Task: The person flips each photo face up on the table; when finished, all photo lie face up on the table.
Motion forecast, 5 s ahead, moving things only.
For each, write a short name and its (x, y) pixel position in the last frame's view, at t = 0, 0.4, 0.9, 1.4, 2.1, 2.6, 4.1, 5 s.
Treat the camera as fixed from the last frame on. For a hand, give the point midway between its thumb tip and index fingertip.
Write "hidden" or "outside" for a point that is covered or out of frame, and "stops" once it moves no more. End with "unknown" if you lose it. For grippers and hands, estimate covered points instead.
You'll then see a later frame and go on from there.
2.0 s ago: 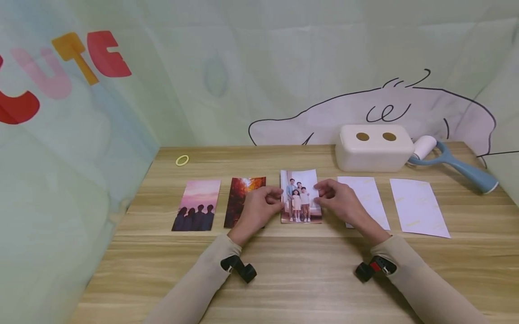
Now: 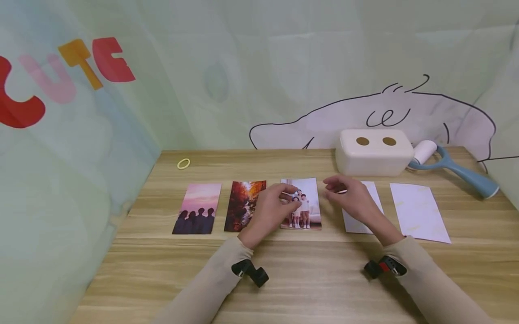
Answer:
photo of people in suits: (362, 206) (362, 206) (362, 206) (362, 206) (363, 207) (363, 208) (363, 202) (349, 202)
left hand: (289, 196) (309, 197) (330, 200) (341, 206) (347, 219) (348, 221) (347, 213) (341, 197)
right hand: (313, 187) (330, 184) (349, 185) (361, 185) (364, 189) (363, 190) (366, 190) (347, 186)

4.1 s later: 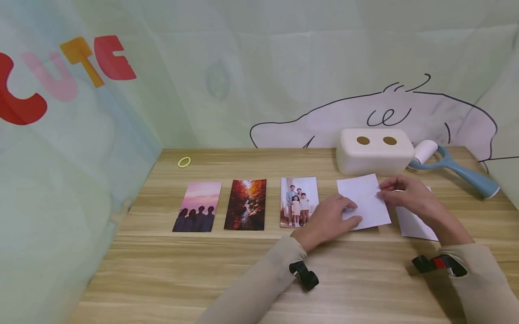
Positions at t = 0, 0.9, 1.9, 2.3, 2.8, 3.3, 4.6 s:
photo of people in suits: (362, 202) (349, 201) (343, 199) (348, 195) (351, 191) (350, 189) (351, 200)
left hand: (347, 212) (341, 196) (337, 187) (331, 187) (325, 183) (322, 182) (323, 196)
right hand: (366, 190) (347, 186) (337, 191) (338, 188) (350, 182) (351, 182) (352, 191)

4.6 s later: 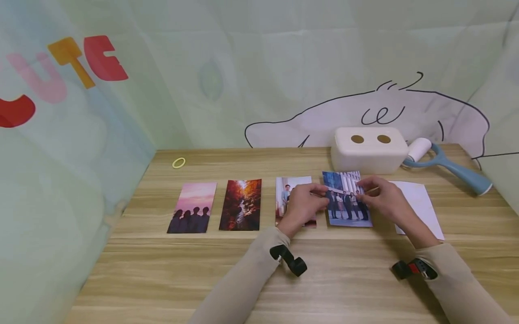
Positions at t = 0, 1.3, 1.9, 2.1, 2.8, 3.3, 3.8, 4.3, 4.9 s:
left hand: (318, 195) (318, 201) (332, 201) (340, 204) (372, 213) (388, 219) (392, 222) stops
right hand: (347, 190) (344, 195) (355, 186) (362, 185) (396, 185) (406, 190) (413, 192) (412, 192) (419, 196)

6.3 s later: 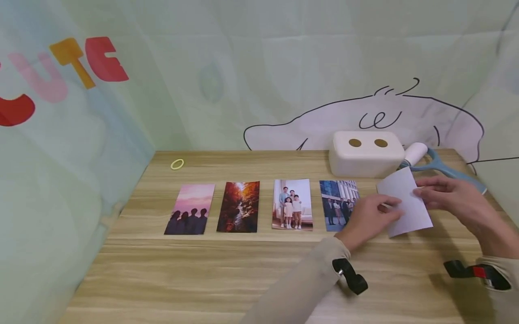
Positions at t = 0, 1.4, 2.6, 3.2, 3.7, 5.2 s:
blue and orange sunset photo: (405, 202) (391, 200) (393, 196) (390, 198) (391, 202) (389, 206)
left hand: (389, 206) (377, 189) (365, 189) (362, 190) (364, 199) (363, 207)
right hand: (401, 186) (377, 192) (391, 187) (388, 192) (389, 194) (389, 197)

